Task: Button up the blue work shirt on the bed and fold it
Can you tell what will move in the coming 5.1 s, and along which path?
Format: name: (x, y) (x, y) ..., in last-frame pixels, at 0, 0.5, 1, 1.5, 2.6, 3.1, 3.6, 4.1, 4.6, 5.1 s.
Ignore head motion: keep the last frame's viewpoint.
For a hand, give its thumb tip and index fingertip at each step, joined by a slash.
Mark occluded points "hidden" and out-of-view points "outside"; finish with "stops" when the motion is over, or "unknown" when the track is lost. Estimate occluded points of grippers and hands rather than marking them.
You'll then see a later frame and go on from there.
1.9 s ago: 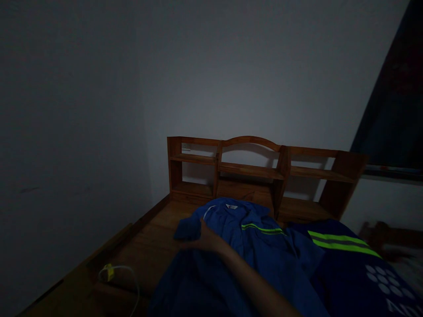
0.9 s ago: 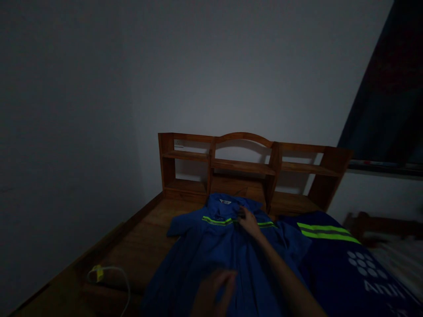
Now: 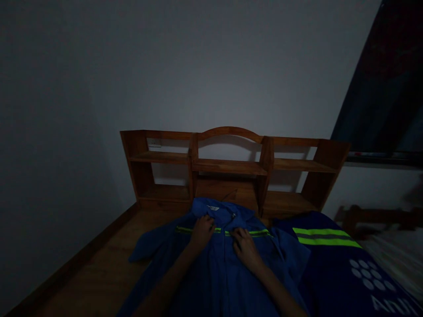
blue work shirt with thin reflective stripe: (218, 266) (223, 256) (223, 252) (222, 258) (224, 272) (224, 273) (218, 269) (218, 291) (220, 310) outside
left hand: (216, 226)/(216, 225) (221, 229)/(223, 227) (221, 226)/(224, 225) (224, 228)/(228, 229) (227, 232)/(225, 227) (229, 233)/(230, 230) (218, 223)/(217, 224) (225, 267)/(225, 254) (223, 272)/(229, 256) (224, 267)/(228, 267)
right hand: (237, 243)/(230, 234) (234, 231)/(227, 223) (231, 228)/(226, 224) (232, 228)/(230, 228) (233, 231)/(232, 233) (235, 229)/(233, 232) (237, 265)/(230, 267) (243, 277)/(233, 272) (244, 277)/(234, 263) (245, 270)/(238, 261)

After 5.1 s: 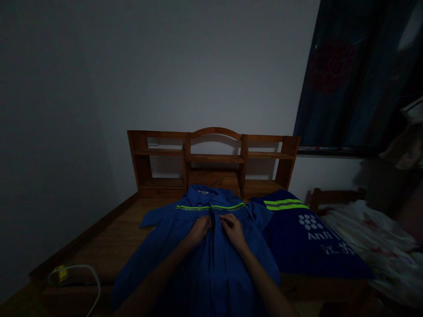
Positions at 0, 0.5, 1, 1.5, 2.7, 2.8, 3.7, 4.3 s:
blue work shirt with thin reflective stripe: (205, 252) (206, 240) (204, 227) (205, 237) (204, 246) (204, 246) (204, 247) (204, 256)
left hand: (210, 224)/(213, 225) (214, 220)/(216, 219) (213, 214)/(216, 218) (216, 217)/(213, 218) (219, 224)/(216, 218) (220, 224)/(216, 219) (215, 218)/(214, 220) (211, 240)/(214, 237)
right hand: (224, 220)/(219, 216) (221, 220)/(215, 217) (219, 217)/(217, 218) (219, 218)/(217, 219) (220, 218)/(221, 221) (219, 218)/(221, 222) (223, 216)/(221, 218) (226, 258)/(219, 255)

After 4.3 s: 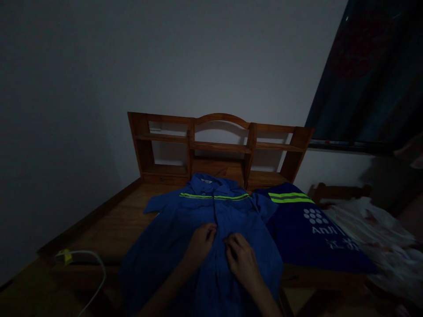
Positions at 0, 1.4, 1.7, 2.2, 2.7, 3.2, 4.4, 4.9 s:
left hand: (216, 229)/(219, 226) (220, 240)/(223, 239) (221, 239)/(223, 242) (222, 243)/(223, 243) (225, 235)/(228, 235) (226, 233)/(226, 235) (228, 240)/(224, 232) (226, 240)/(226, 232)
right hand: (231, 247)/(224, 244) (237, 237)/(233, 231) (235, 239)/(231, 234) (232, 240)/(228, 236) (234, 236)/(232, 233) (230, 235)/(230, 234) (228, 232)/(229, 234) (227, 232)/(229, 238)

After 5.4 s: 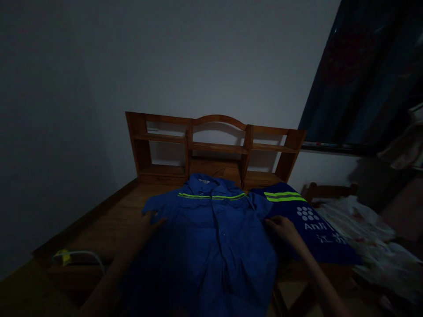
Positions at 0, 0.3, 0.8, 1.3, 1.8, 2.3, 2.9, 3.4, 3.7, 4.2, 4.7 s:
blue work shirt with thin reflective stripe: (206, 245) (206, 246) (209, 232) (201, 233) stops
left hand: (166, 218)/(159, 215) (162, 217)/(158, 220) (169, 184)/(163, 180) (217, 224)/(221, 218) (219, 219)/(217, 219) (222, 221)/(222, 220) (223, 219)/(224, 220) (222, 222)/(219, 220) (220, 223)/(218, 218) (221, 224)/(219, 217) (222, 221)/(220, 218)
right hand: (267, 220)/(269, 223) (258, 224)/(263, 228) (258, 183)/(261, 174) (230, 226)/(223, 223) (229, 219)/(226, 215) (227, 222)/(224, 220) (227, 222)/(227, 220) (225, 224)/(226, 221) (226, 225)/(225, 222) (226, 223)/(226, 220) (229, 223)/(224, 222)

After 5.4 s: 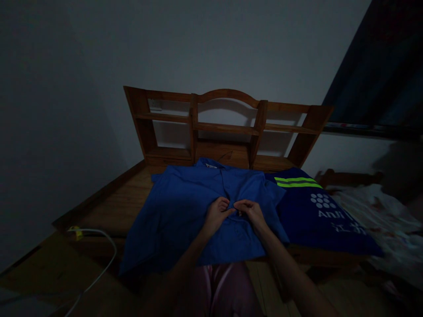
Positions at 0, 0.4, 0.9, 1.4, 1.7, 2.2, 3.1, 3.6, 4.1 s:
left hand: (235, 210)/(230, 204) (232, 206)/(229, 206) (240, 210)/(242, 207) unknown
right hand: (236, 205)/(235, 205) (237, 202)/(236, 201) (250, 245)/(246, 228) (252, 246)/(245, 237) (259, 233)/(252, 228) (254, 239)/(245, 235) (243, 235)/(243, 236) (243, 239)/(241, 239) (243, 238)/(241, 240)

